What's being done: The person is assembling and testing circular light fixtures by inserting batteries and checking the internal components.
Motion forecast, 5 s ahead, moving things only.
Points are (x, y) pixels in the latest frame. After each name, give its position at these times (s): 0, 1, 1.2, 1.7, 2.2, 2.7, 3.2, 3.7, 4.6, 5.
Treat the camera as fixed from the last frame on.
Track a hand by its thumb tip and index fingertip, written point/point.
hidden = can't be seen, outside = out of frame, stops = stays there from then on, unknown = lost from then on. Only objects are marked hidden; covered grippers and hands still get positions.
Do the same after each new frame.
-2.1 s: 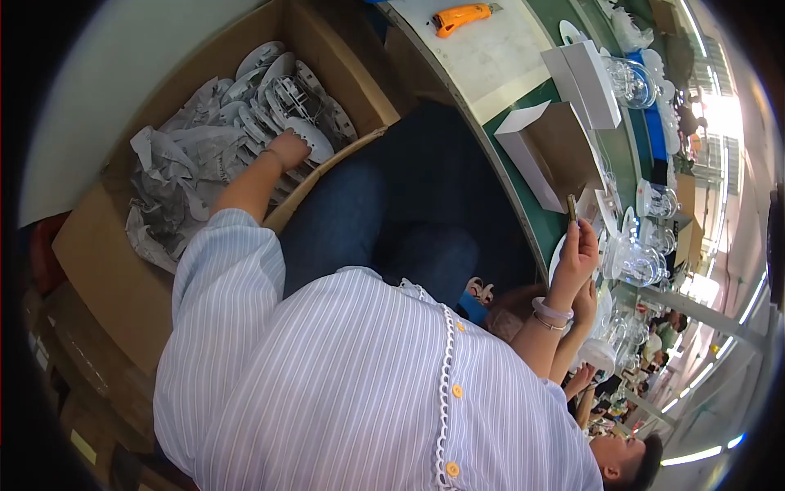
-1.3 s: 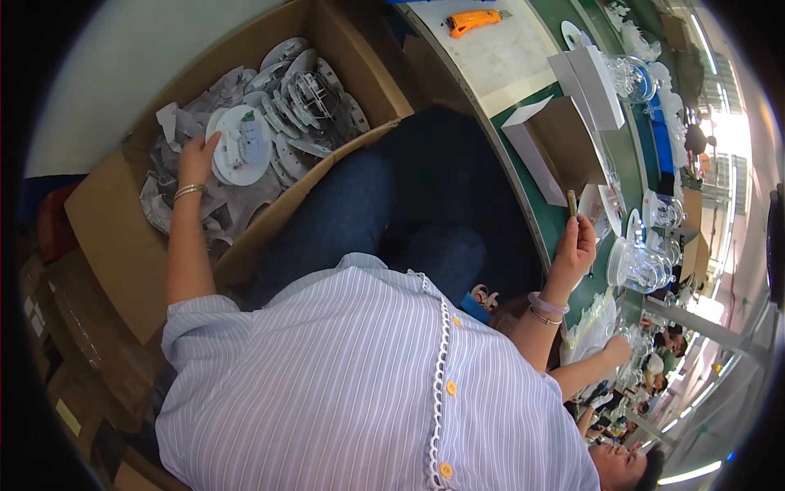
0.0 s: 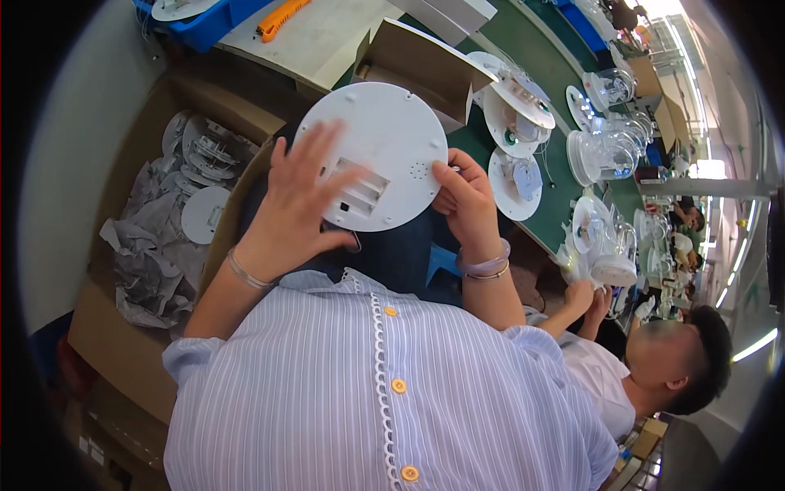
white round light fixture base: (370, 157) (384, 169) (381, 166) (379, 168) (370, 167) (328, 164) (321, 164) (333, 159) (332, 157) (340, 159)
blue and gold AA battery: (433, 174) (398, 181) (392, 181) (385, 184) (370, 183) (330, 177) (324, 175) (337, 170) (338, 167) (341, 174)
blue and gold AA battery: hidden hidden hidden hidden hidden hidden (387, 67) (393, 134) (341, 179) (347, 187)
left hand: (350, 227)/(362, 162) (351, 173)/(361, 167) (350, 172)/(360, 167) (347, 177)/(360, 171) (337, 178)/(349, 171) (291, 175)/(308, 164) (285, 175)/(302, 166) (299, 170)/(313, 161) (321, 183)/(325, 166) (329, 187)/(328, 166)
right hand: (441, 166)/(435, 168) (408, 193)/(417, 175) (407, 194)/(416, 177) (411, 179)/(419, 154) (390, 180)/(413, 153) (383, 73)/(373, 63) (393, 74)/(398, 65) (385, 140)/(394, 124) (371, 179)/(377, 137) (380, 174)/(380, 160)

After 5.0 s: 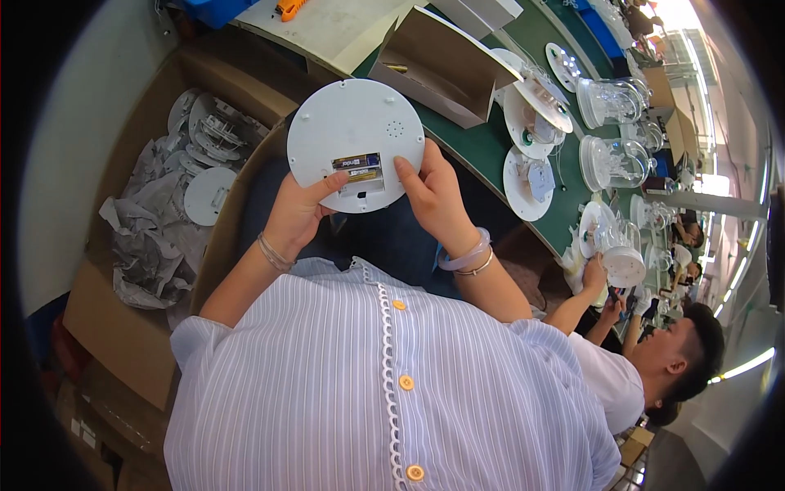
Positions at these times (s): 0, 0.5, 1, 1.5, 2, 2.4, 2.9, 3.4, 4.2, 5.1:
white round light fixture base: (357, 146) (347, 141) (344, 135) (318, 130) (314, 123) (323, 122) (327, 124) (336, 132) (328, 111) (149, 120)
blue and gold AA battery: (357, 161) (347, 157) (344, 152) (321, 140) (321, 133) (331, 131) (334, 134) (344, 146) (329, 124) (136, 173)
blue and gold AA battery: (362, 174) (352, 170) (350, 166) (326, 153) (326, 146) (336, 144) (340, 147) (347, 160) (337, 140) (164, 187)
blue and gold AA battery: (397, 69) (397, 69) (397, 69) (397, 69) (399, 52) (361, 144) (350, 161) (348, 175) (345, 158) (191, 200)
left hand: (344, 174)/(343, 153) (335, 168)/(332, 147) (329, 168)/(327, 145) (302, 154)/(307, 138) (287, 144)/(301, 133) (296, 144)/(307, 130) (299, 148)/(311, 134) (309, 155)/(320, 143) (278, 143)/(309, 127) (110, 257)/(116, 169)
right hand: (397, 163)/(397, 150) (387, 155)/(391, 144) (388, 150)/(389, 141) (420, 65)/(417, 59) (411, 59)/(404, 48) (372, 153)/(376, 132) (383, 158)/(411, 112) (369, 157)/(376, 138) (352, 230)/(344, 224) (343, 235)/(333, 221)

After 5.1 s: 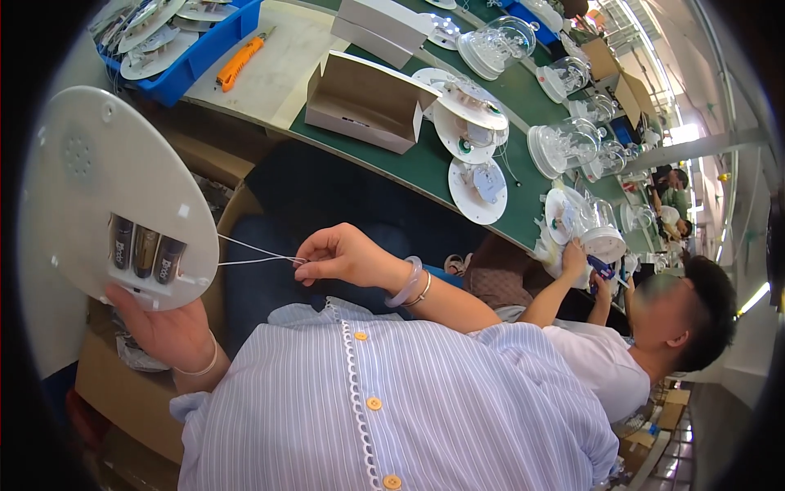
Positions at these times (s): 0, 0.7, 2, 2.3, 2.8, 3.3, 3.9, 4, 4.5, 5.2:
white round light fixture base: (125, 199) (131, 388) (339, 210) (342, 213) (273, 161) (308, 166) (313, 167) (315, 170) (315, 170) (253, 139)
blue and gold AA battery: (121, 242) (171, 356) hidden hidden (286, 191) (319, 180) (318, 187) (318, 188) (320, 188) (263, 161)
blue and gold AA battery: (145, 252) (160, 383) hidden hidden (291, 207) (326, 196) (323, 204) (323, 205) (325, 205) (276, 176)
blue and gold AA battery: (168, 260) (148, 411) hidden hidden (297, 222) (330, 213) (326, 220) (328, 221) (330, 221) (288, 189)
left hand: (110, 310)/(106, 240) (172, 421)/(125, 411) (276, 244)/(268, 232) (289, 245)/(290, 240) (237, 222)/(227, 185) (269, 206)/(286, 179) (276, 213)/(292, 181) (275, 214)/(292, 183) (275, 216)/(293, 182) (223, 219)/(233, 173)
right hand: (304, 275)/(295, 263) (293, 274)/(293, 265) (340, 217)/(330, 200) (348, 210)/(334, 190) (353, 210)/(350, 203) (403, 176)/(370, 186) (383, 197)/(361, 187) (384, 196)/(361, 190) (384, 198)/(364, 183) (365, 213)/(357, 199)

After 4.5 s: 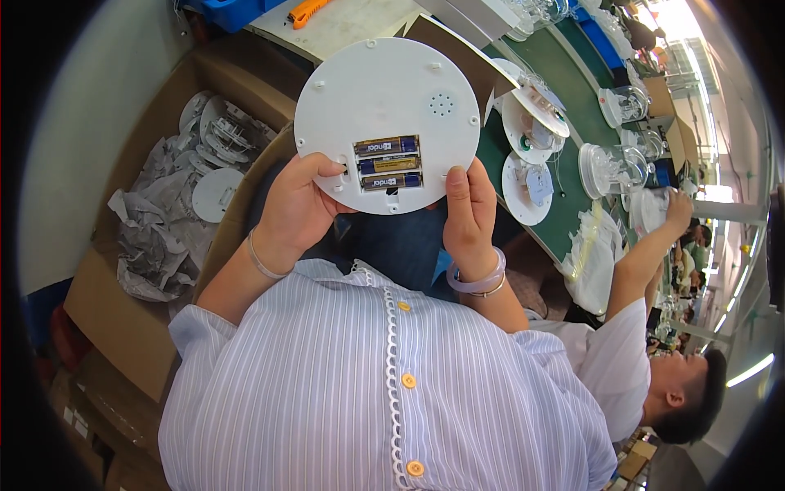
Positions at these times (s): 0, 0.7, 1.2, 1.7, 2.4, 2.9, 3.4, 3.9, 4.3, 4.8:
white round light fixture base: (388, 125) (328, 77) (309, 87) (206, 184) (360, 93) (368, 100) (391, 121) (376, 119) (375, 119) (387, 121)
blue and gold AA battery: (388, 145) (337, 101) (306, 126) (329, 122) (365, 117) (379, 121) (401, 144) (386, 134) stops
blue and gold AA battery: (389, 163) (347, 119) (323, 146) (344, 143) (374, 139) (385, 142) (404, 166) (391, 154) stops
blue and gold AA battery: (391, 180) (357, 137) (340, 164) (357, 162) (383, 159) (391, 161) (406, 184) (396, 174) (393, 178) (394, 180)
left hand: (332, 162)/(356, 133) (278, 150)/(299, 106) (246, 162)/(276, 102) (179, 154)/(271, 117) (306, 165)/(321, 111) (332, 171)/(337, 123) (354, 181)/(360, 137) (339, 175)/(347, 132) (332, 178)/(340, 131) (330, 166)/(346, 123)
right hand: (455, 171)/(435, 152) (423, 182)/(418, 167) (420, 187)/(419, 168) (414, 201)/(413, 182) (417, 187)/(414, 172) (467, 161)/(452, 125) (500, 160)/(511, 121) (478, 477)/(457, 398) (519, 469)/(486, 395) (504, 151)/(515, 97)

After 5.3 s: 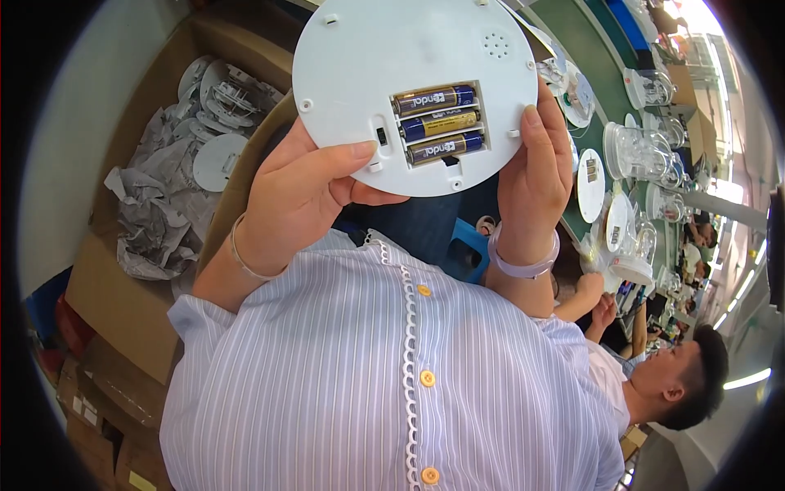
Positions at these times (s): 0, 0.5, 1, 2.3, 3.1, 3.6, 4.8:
white round light fixture base: (415, 86) (412, 87) (427, 94) (418, 88) (411, 89) (411, 92) (417, 113)
blue and gold AA battery: (434, 99) (430, 100) (436, 109) (431, 108) (427, 114) (429, 117) (425, 137)
blue and gold AA battery: (440, 124) (435, 124) (441, 135) (436, 132) (433, 136) (434, 139) (434, 154)
blue and gold AA battery: (445, 147) (441, 147) (444, 159) (441, 154) (438, 156) (439, 159) (440, 166)
left hand: (357, 146)/(382, 92) (353, 149)/(378, 93) (342, 164)/(381, 99) (359, 163)/(378, 103) (369, 166)/(383, 108) unknown
right hand: (533, 116)/(524, 71) (527, 119)/(526, 67) (543, 141)/(551, 79) (529, 131)/(538, 76) (515, 132)/(528, 76) (503, 134)/(528, 77) (425, 168)/(425, 107)

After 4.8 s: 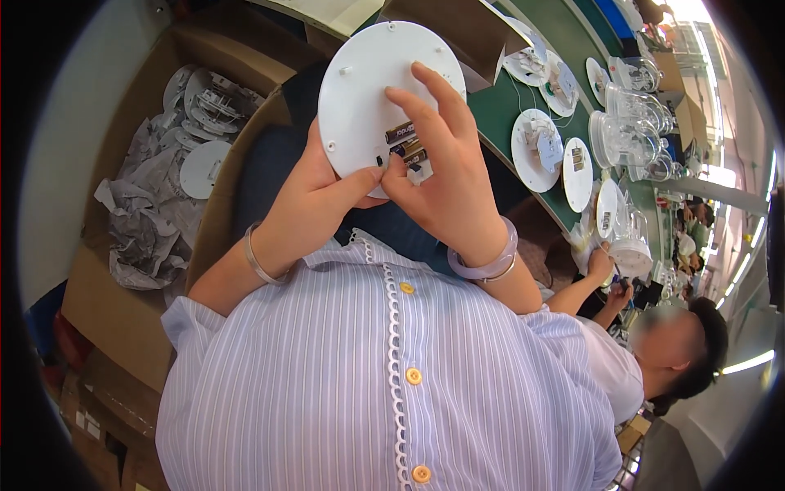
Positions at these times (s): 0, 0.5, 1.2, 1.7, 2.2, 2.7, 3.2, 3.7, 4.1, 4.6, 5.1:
white round light fixture base: (390, 108) (391, 106) (394, 106) (391, 97) (371, 81) (396, 118) (386, 108) (389, 120) (393, 126) (381, 108) (387, 114)
blue and gold AA battery: (400, 131) (410, 121) (404, 128) (410, 114) (400, 110) (400, 120) (401, 127) (396, 125) (391, 123) (386, 121) (386, 132)
blue and gold AA battery: (408, 147) (404, 145) (407, 158) (497, 160) (445, 151) (432, 152) (432, 152) (423, 152) (426, 153) (464, 168) hidden
blue and gold AA battery: (416, 160) (418, 157) (421, 154) (423, 151) (413, 131) (409, 136) (405, 141) (403, 146) (400, 149) (397, 154) (389, 168)
left hand: (373, 169)/(356, 104) (371, 167)/(363, 111) (365, 173)/(365, 113) (357, 172)/(365, 117) (366, 168)/(364, 129) (373, 175)/(359, 110) (372, 169)/(367, 126) (373, 175)/(355, 118) (375, 180)/(361, 124) (345, 157)/(354, 120) (339, 154)/(348, 114)
right hand: (401, 162)/(396, 101) (412, 165)/(406, 138) (418, 167)/(412, 146) (471, 162)/(481, 139) (460, 131)/(440, 105) (438, 121)/(424, 113) (439, 126)/(424, 125) (431, 129)/(422, 135) (428, 134)/(421, 137) (461, 134)/(443, 114) (456, 137)/(432, 127)

